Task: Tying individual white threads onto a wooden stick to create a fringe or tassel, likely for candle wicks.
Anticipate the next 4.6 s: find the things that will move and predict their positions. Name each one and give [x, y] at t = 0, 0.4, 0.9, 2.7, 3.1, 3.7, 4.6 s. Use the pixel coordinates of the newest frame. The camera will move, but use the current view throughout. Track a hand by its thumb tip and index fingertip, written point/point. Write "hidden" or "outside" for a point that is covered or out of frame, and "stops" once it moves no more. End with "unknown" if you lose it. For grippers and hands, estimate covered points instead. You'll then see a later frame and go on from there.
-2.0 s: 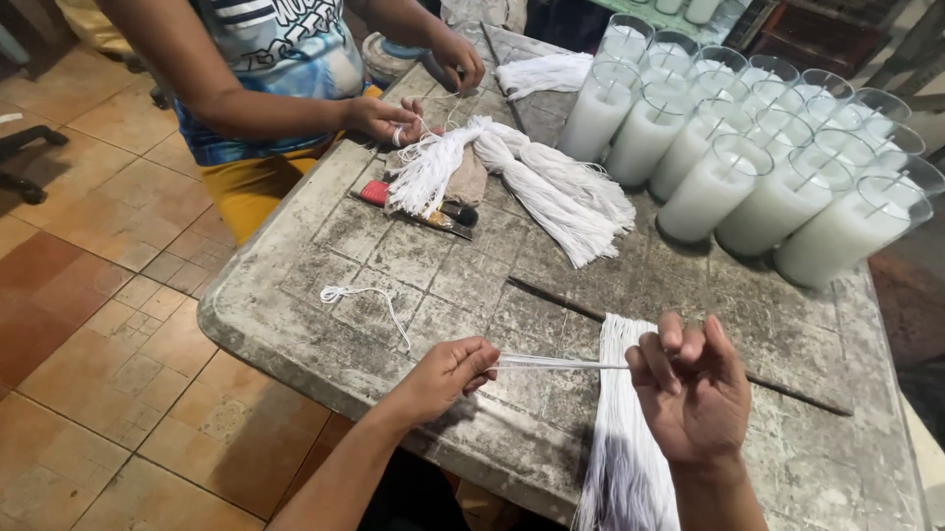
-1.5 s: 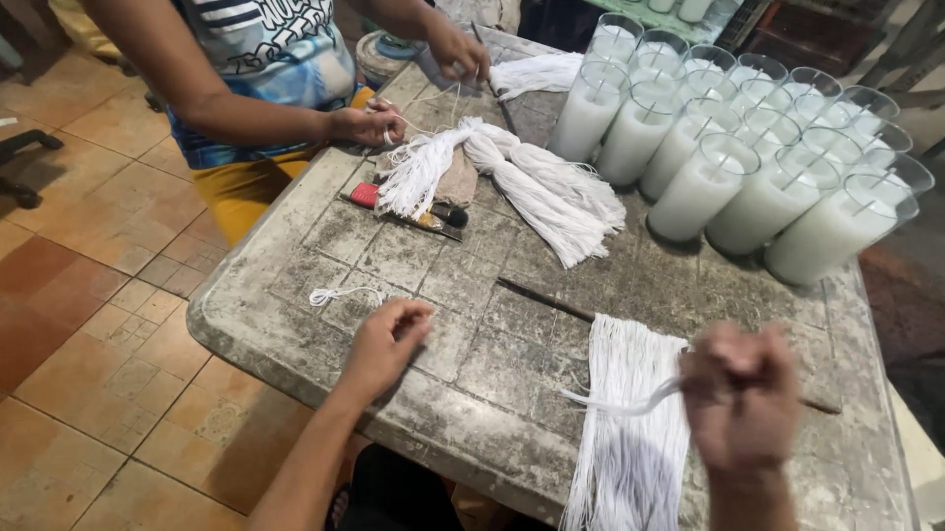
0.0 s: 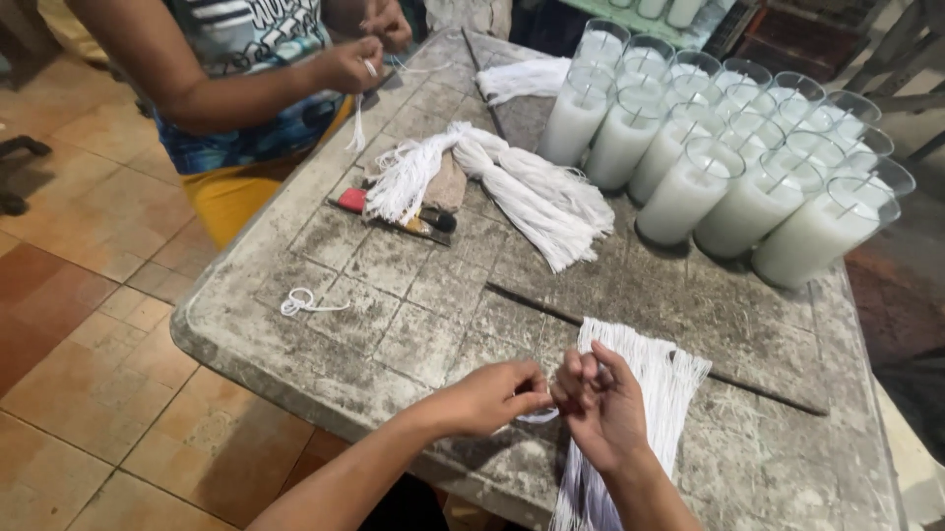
loose skein of white threads: [406, 174] [406, 174] [406, 174] [406, 174] [406, 174] [406, 174] [421, 277]
thin bunch of knotted white threads: [543, 413] [558, 362] [566, 427] hidden hidden [620, 421] [547, 409]
left hand: [544, 399]/[532, 409] [536, 341]/[536, 340] [571, 405]/[570, 427] [371, 357]/[378, 370] [446, 382]/[446, 384] [463, 389]/[461, 393] [415, 245]/[406, 223]
right hand: [598, 344]/[598, 376] [659, 349]/[670, 385] [643, 362]/[629, 398] [925, 478]/[919, 480] unknown

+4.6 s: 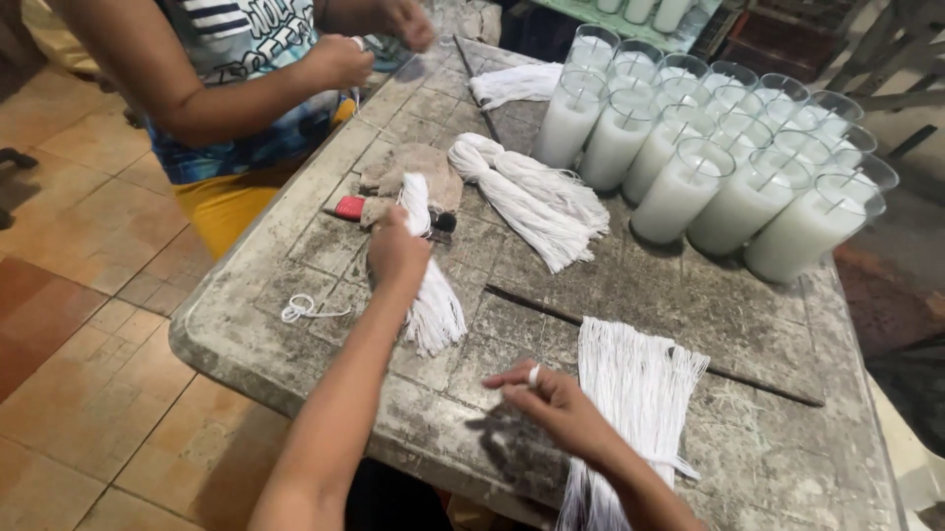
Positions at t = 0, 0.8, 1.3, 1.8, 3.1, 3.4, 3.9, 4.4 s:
thin bunch of knotted white threads: [554, 398] [507, 313] [498, 321] [593, 328] [571, 356] [578, 360] [597, 377] [586, 382]
single white thread: hidden hidden hidden [560, 267] [524, 346] [536, 360] [548, 375] [532, 376]
left hand: [416, 245]/[407, 224] [416, 257]/[430, 226] [421, 260]/[436, 231] [431, 253]/[440, 249] [505, 344]/[502, 351] [533, 358]/[538, 371] [554, 376]/[556, 382] [551, 371]/[542, 367]
right hand: [506, 385]/[487, 384] [476, 263]/[482, 275] [470, 274]/[480, 286] [651, 283]/[652, 311] [534, 360]/[533, 364] [528, 372]/[531, 376] [553, 363]/[549, 369] [524, 381]/[529, 394]

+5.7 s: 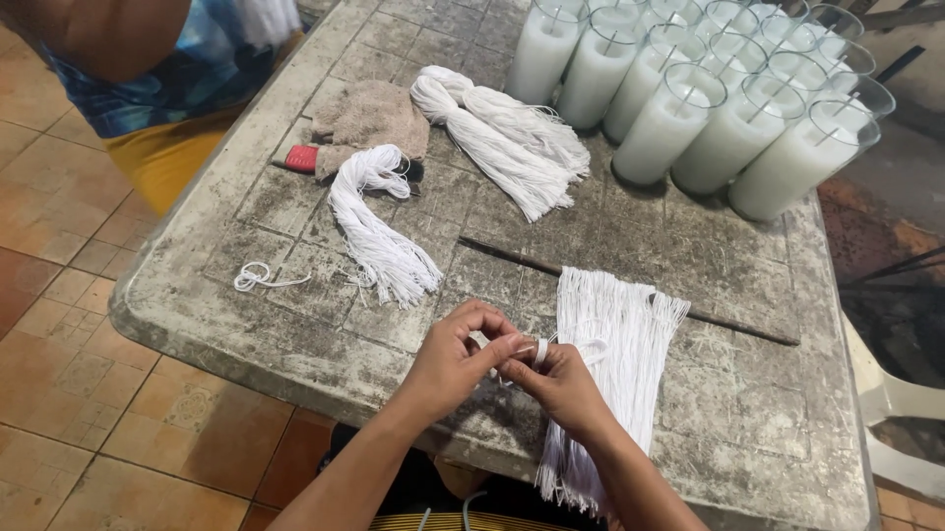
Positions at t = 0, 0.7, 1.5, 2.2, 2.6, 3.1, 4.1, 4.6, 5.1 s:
thin bunch of knotted white threads: [554, 353] [585, 336] [596, 327] [526, 284] [522, 380] [569, 344] [520, 379] [525, 373] [536, 375]
single white thread: [509, 354] [535, 369] [493, 307] [472, 328] [447, 381] [521, 368] [536, 339] [521, 323] [522, 340]
left hand: [520, 342]/[514, 345] [513, 367]/[528, 364] [415, 284]/[416, 273] [444, 338]/[456, 345] [491, 339]/[492, 324] [577, 436]/[564, 438] [533, 338]/[528, 338] [501, 318]/[496, 303] [515, 335]/[513, 312]
right hand: [499, 364]/[493, 370] [541, 331]/[540, 337] [564, 326]/[577, 338] [466, 304]/[469, 296] [517, 346]/[518, 340] [552, 316]/[554, 318] [549, 323]/[547, 337] [551, 334]/[549, 341] [534, 345]/[542, 345]

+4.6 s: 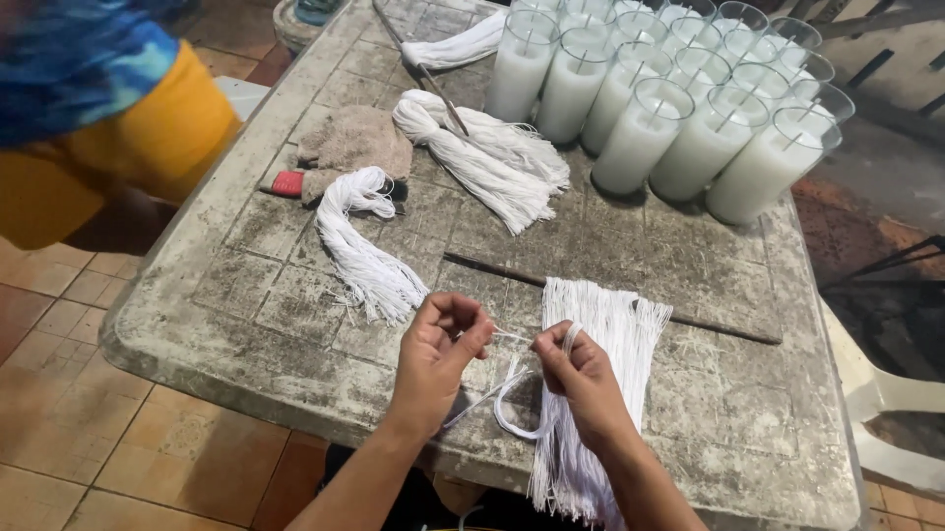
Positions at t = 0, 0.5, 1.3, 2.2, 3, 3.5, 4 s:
loose skein of white threads: [362, 248] [362, 248] [362, 248] [362, 248] [412, 304] [424, 312] [379, 285]
thin bunch of knotted white threads: [517, 383] [525, 384] [538, 393] [539, 368] [493, 367] [491, 380] [626, 447]
single white thread: [509, 335] [510, 351] [537, 348] hidden hidden hidden hidden
single white thread: hidden hidden hidden hidden hidden [482, 308] [690, 428]
left hand: [490, 330]/[484, 316] [503, 346]/[500, 324] [530, 346]/[527, 339] [477, 355]/[477, 388] [409, 291]/[413, 281] [417, 295]/[421, 288] [378, 261]/[370, 240]
right hand: [540, 344]/[538, 351] [521, 355]/[529, 355] [537, 364]/[539, 365] [631, 323]/[638, 336] [497, 284]/[487, 283] [496, 303]/[496, 312] [727, 417]/[728, 428]

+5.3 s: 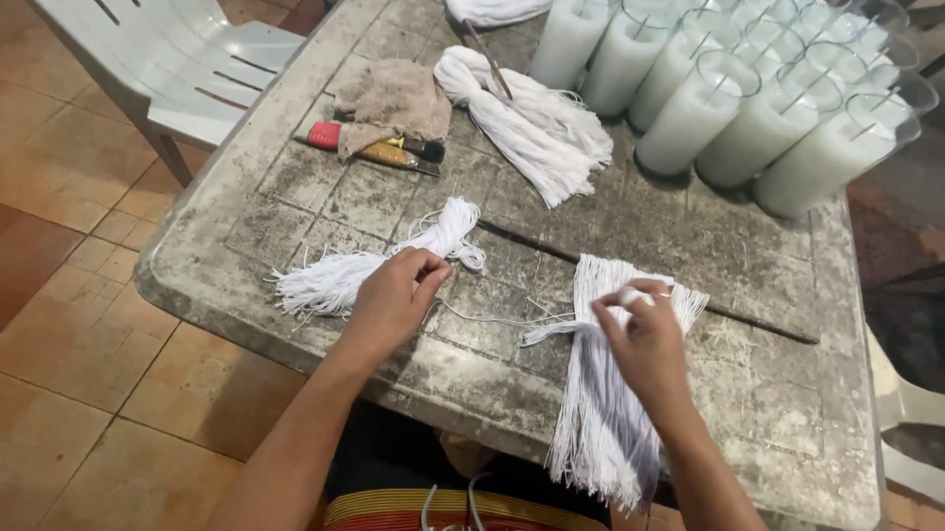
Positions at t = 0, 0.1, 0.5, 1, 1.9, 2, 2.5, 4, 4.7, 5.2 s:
thin bunch of knotted white threads: [591, 322] [563, 316] [538, 323] [567, 315] [543, 323] [538, 324] [547, 319] [652, 301] [584, 301] [564, 273]
single white thread: [499, 319] [489, 315] [451, 318] [521, 317] [508, 334] [508, 333] [525, 334] [543, 275] [500, 270] [521, 273]
left hand: [450, 281]/[447, 282] [442, 294]/[437, 291] [436, 319]/[427, 319] [494, 306]/[505, 302] [508, 342]/[510, 339] [507, 349]/[511, 341] [520, 350]/[522, 345] [439, 287]/[447, 276] [429, 222]/[429, 224] [509, 287]/[501, 290]
right hand: [591, 310]/[599, 307] [539, 328]/[543, 319] [455, 328]/[468, 316] [524, 320]/[539, 316] [507, 349]/[515, 324] [506, 339]/[518, 334] [549, 307]/[540, 310] [723, 250]/[723, 251] [564, 314]/[576, 292] [517, 284]/[524, 262]

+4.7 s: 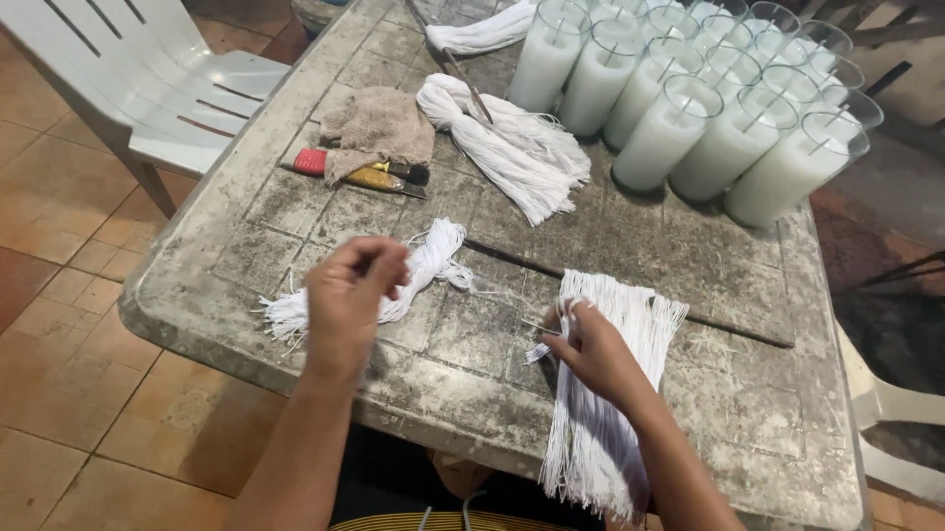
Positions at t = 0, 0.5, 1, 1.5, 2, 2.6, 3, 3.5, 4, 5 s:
thin bunch of knotted white threads: [564, 324] [540, 301] [552, 338] [567, 328] [558, 336] [553, 340] [572, 366] [578, 352] [599, 353] [545, 330]
single white thread: [480, 299] [499, 303] [487, 348] [550, 350] [547, 327] [528, 329] [537, 336] [540, 322] hidden hidden
left hand: [408, 257]/[407, 259] [487, 318]/[480, 321] [514, 341]/[518, 327] [559, 380]/[541, 371] [528, 333]/[542, 319] [518, 320]/[516, 326] [525, 325]/[521, 332] [525, 323]/[520, 321] [586, 349]/[572, 306] [437, 313]/[449, 323]
right hand: [545, 339]/[555, 316] [495, 314]/[502, 292] [535, 350]/[539, 343] [548, 324]/[554, 321] [552, 333]/[547, 325] [551, 329]/[547, 350] [601, 311]/[557, 311] [556, 342]/[555, 356] [626, 312]/[583, 314] [706, 297]/[691, 294]

